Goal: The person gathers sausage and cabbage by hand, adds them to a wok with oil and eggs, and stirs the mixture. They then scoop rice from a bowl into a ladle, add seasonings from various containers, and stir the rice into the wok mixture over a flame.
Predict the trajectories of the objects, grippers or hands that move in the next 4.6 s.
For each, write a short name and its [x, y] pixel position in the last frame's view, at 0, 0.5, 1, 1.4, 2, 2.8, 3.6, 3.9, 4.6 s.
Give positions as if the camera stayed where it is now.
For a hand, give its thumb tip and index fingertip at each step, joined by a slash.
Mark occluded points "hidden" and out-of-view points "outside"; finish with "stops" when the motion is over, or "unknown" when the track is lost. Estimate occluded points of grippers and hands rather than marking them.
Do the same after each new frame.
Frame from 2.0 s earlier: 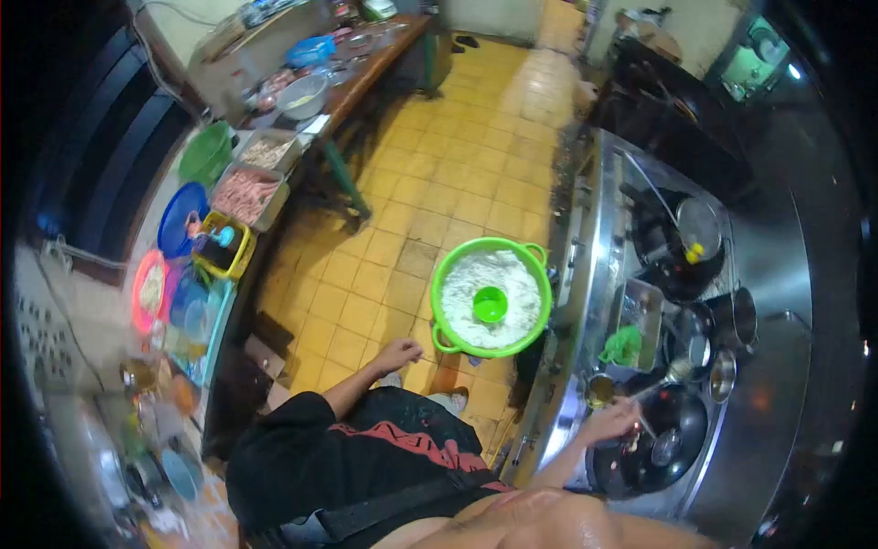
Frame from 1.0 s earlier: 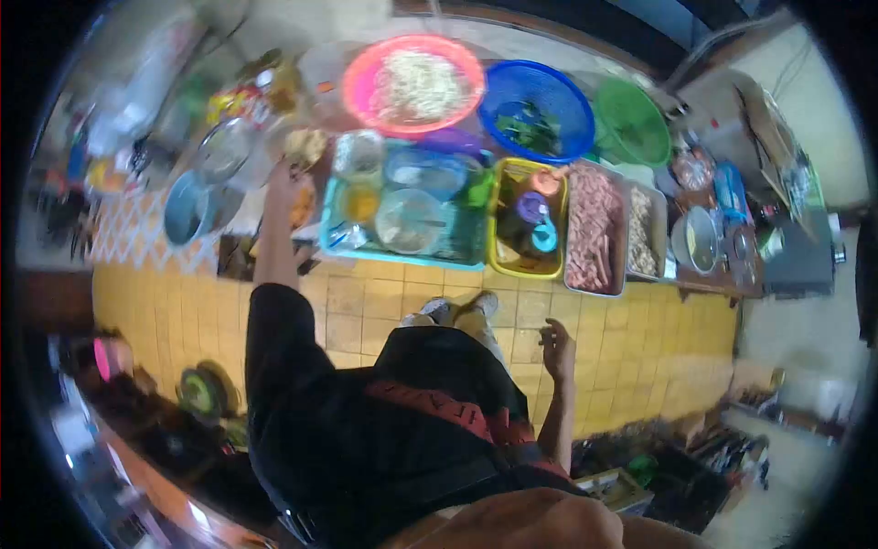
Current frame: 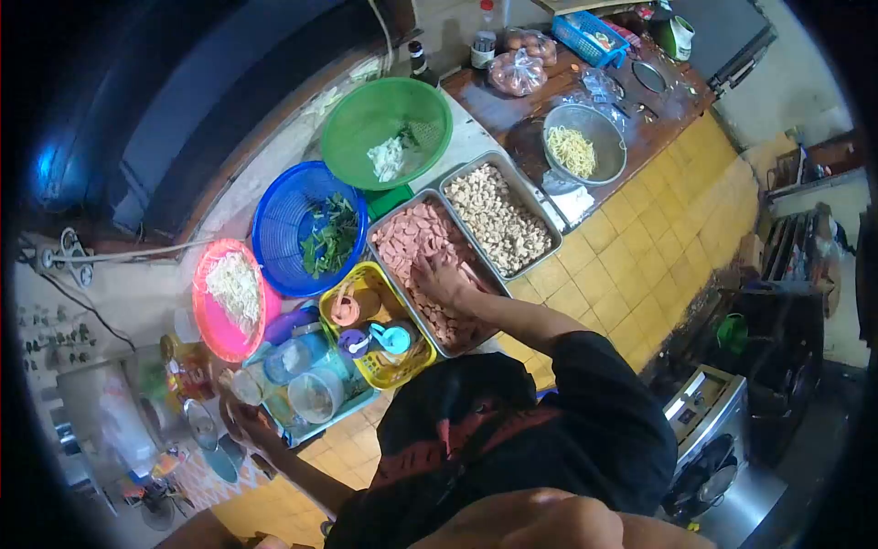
handful of sausage slices: [431, 274] [420, 278] [446, 272] [540, 361] outside outside stops
left hand: [238, 402]/[223, 394] [227, 368]/[213, 355] [254, 393]/[253, 379] [420, 455]/[430, 442] [545, 520]/[548, 512] outside [586, 543]/[600, 544] [587, 545]/[600, 545] [555, 541]/[564, 540]
right hand: [426, 282]/[414, 264] [416, 288]/[411, 283] [421, 293]/[428, 288] [550, 411]/[550, 396] outside outside outside outside outside

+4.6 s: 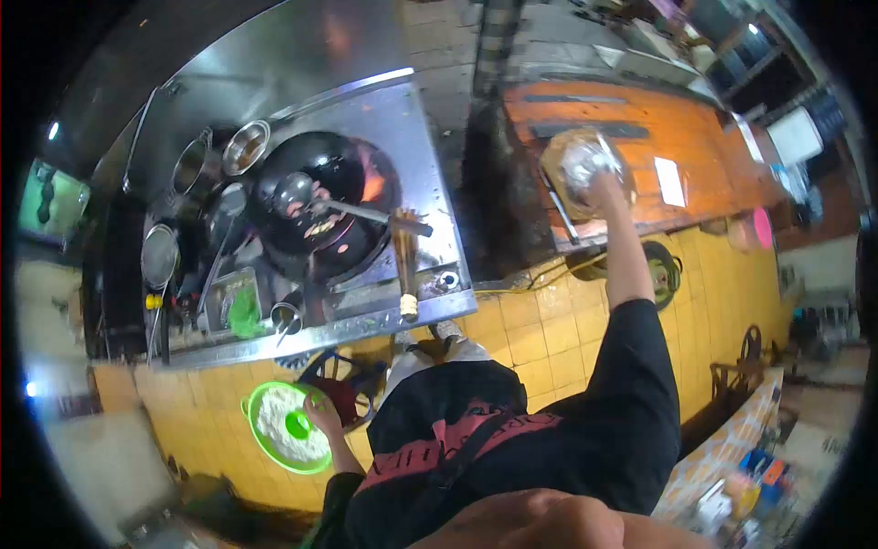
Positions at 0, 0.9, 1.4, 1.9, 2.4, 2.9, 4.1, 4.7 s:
steel mug: [285, 316] [285, 319] [293, 314] [283, 342] [320, 389] [357, 467] outside [440, 542]
left hand: [323, 398]/[312, 389] [286, 337]/[266, 327] [282, 329]/[271, 315] [271, 358]/[268, 350] [317, 408]/[312, 395] [371, 478]/[363, 474] outside [451, 543]/[454, 542]
right hand: [589, 187]/[595, 180] [586, 170]/[598, 168] [376, 307]/[379, 299] [376, 300]/[379, 293] [305, 400]/[303, 392] [361, 481]/[351, 472] outside outside

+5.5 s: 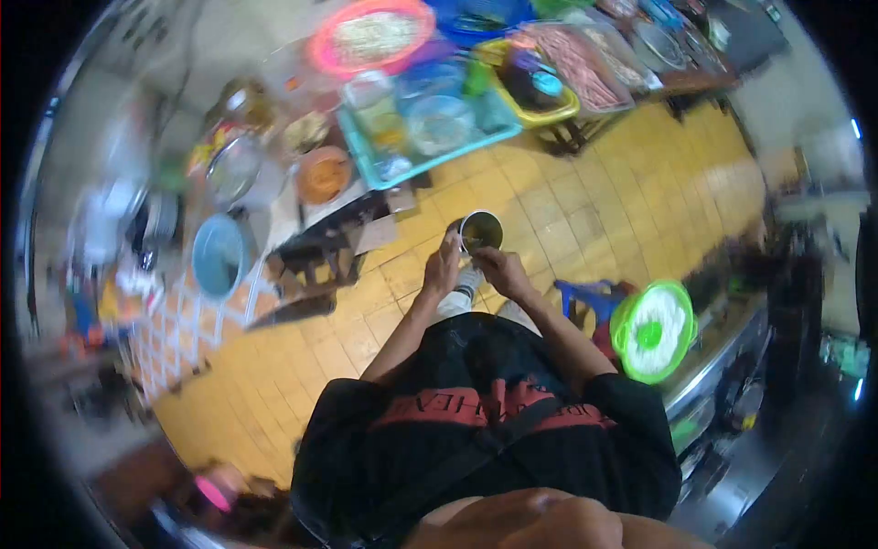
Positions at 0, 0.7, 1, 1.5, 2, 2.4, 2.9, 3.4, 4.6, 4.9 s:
steel mug: [480, 232] [673, 400] [678, 457] [676, 489] [674, 504] [669, 494] [676, 483] [677, 509] [665, 504] [660, 462]
left hand: [459, 238]/[457, 228] [664, 377]/[671, 370] [675, 434]/[682, 432] [676, 471]/[681, 472] [674, 489]/[678, 491] [672, 479]/[675, 477] [682, 467]/[679, 465] [682, 501]/[684, 498] [671, 496]/[674, 492] [664, 450]/[664, 444]
right hand: [477, 259]/[477, 253] [659, 409]/[656, 403] [660, 460]/[656, 455] [657, 495]/[657, 490] [656, 507]/[655, 503] [648, 516]/[648, 515] [587, 545]/[588, 541] [594, 530]/[594, 537] [614, 511]/[609, 515] [616, 514]/[611, 515]

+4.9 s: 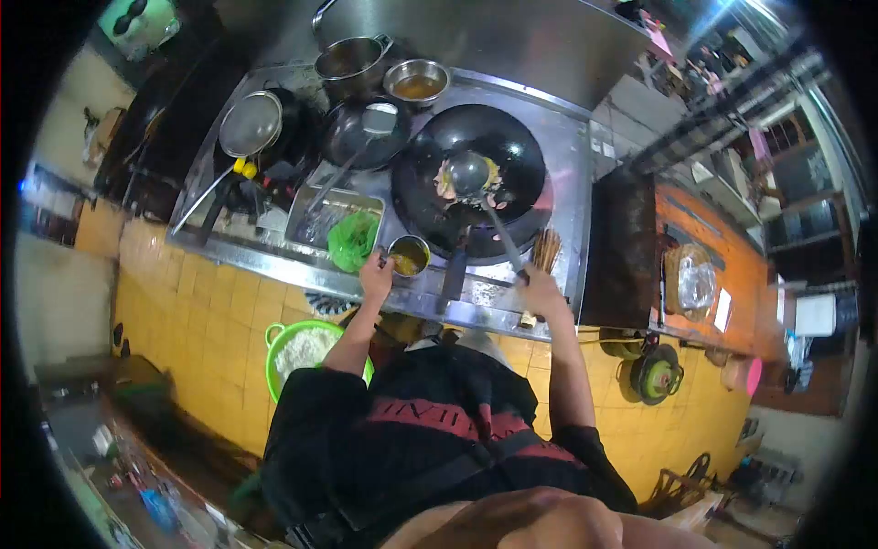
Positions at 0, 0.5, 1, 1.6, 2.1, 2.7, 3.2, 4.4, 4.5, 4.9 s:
long metal ladle: [495, 220] [515, 207] [518, 217] hidden hidden hidden hidden hidden [519, 413] [503, 222]
steel mug: [407, 255] [395, 260] [394, 270] stops
handful of shredded cabbage: hidden hidden hidden hidden outside outside outside [366, 467] [385, 390] [474, 179]
left hand: [391, 252]/[385, 253] [379, 256]/[373, 265] [376, 353]/[360, 348] outside outside/[503, 547] [469, 535]/[470, 529] [485, 538]/[485, 537] [369, 544]/[370, 522] [380, 510]/[383, 486] [389, 450]/[390, 437]
right hand: [519, 277]/[524, 268] [534, 275]/[541, 261] [543, 283]/[538, 273] [326, 489]/[305, 484] outside outside outside [370, 503]/[357, 493] [401, 456]/[382, 433] [494, 254]/[509, 222]

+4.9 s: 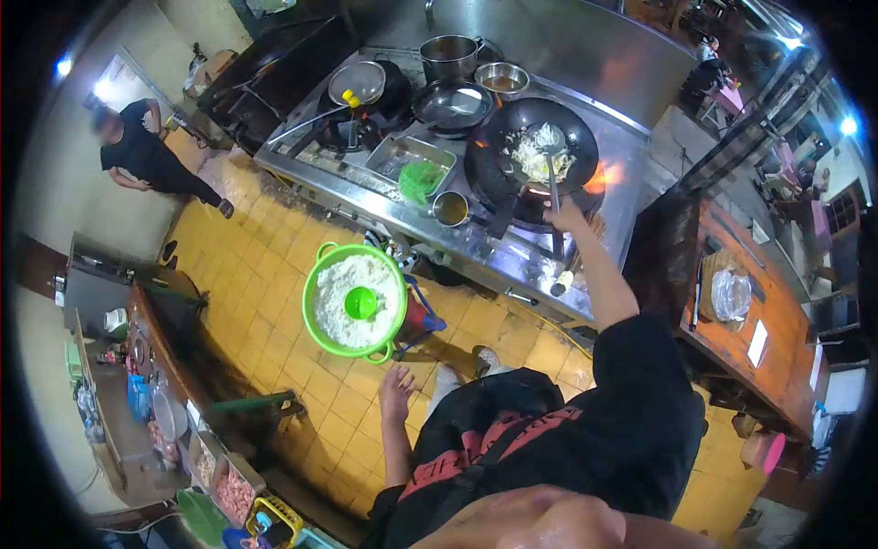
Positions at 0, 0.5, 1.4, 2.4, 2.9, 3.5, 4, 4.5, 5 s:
long metal ladle: [551, 178] [556, 170] [551, 164] [565, 192] [553, 184] stops
small green scoop bowl: [362, 303] [362, 303] [362, 303] [357, 294] [361, 298] [332, 312] [347, 329] [341, 309] [348, 338]
left hand: [393, 368]/[399, 361] [352, 326]/[352, 324] [378, 306]/[369, 294] [364, 305]/[366, 304] [380, 312]/[370, 301] [355, 347]/[340, 360] stops
right hand: [541, 210]/[559, 189] [590, 212]/[597, 209] [562, 200]/[568, 194] [559, 231]/[567, 221] [368, 289]/[362, 286] [342, 307]/[323, 306] [354, 321]/[337, 326] [340, 305]/[327, 301] [356, 333]/[337, 332]

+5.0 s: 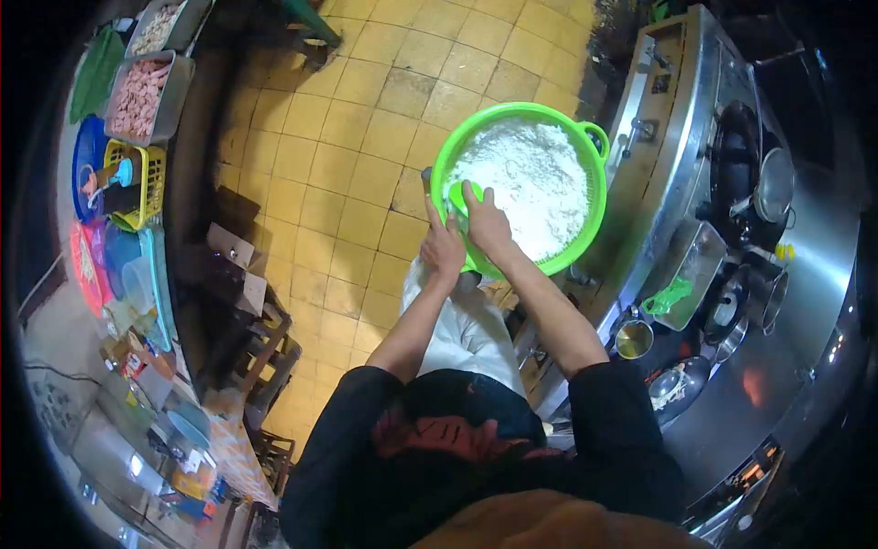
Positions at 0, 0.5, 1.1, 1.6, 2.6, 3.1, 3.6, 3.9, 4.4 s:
long metal ladle: [631, 405] [631, 405] [631, 405] [631, 405] [631, 405] [631, 405] [631, 405] [621, 409] [647, 432]
small green scoop bowl: [465, 198] [473, 191] [545, 233] [484, 206] [579, 283] [701, 463] [652, 452] [532, 189] [498, 191]
scoopful of white rice: hidden hidden [520, 216] [529, 225] [547, 246] [689, 412] [676, 439] stops
left hand: [452, 213]/[425, 194] [453, 209]/[426, 191] [474, 214]/[456, 180] [445, 218]/[431, 193] [531, 228]/[536, 205] [718, 421]/[723, 414] [641, 377]/[648, 367] [526, 178]/[523, 175] [504, 195]/[488, 185]
right hand: [478, 217]/[472, 178] [466, 212]/[468, 177] [529, 232]/[543, 195] [478, 211]/[476, 179] [550, 268]/[577, 238] [678, 418]/[688, 408] [639, 448]/[641, 425] [594, 433]/[599, 434] [619, 467]/[622, 454]

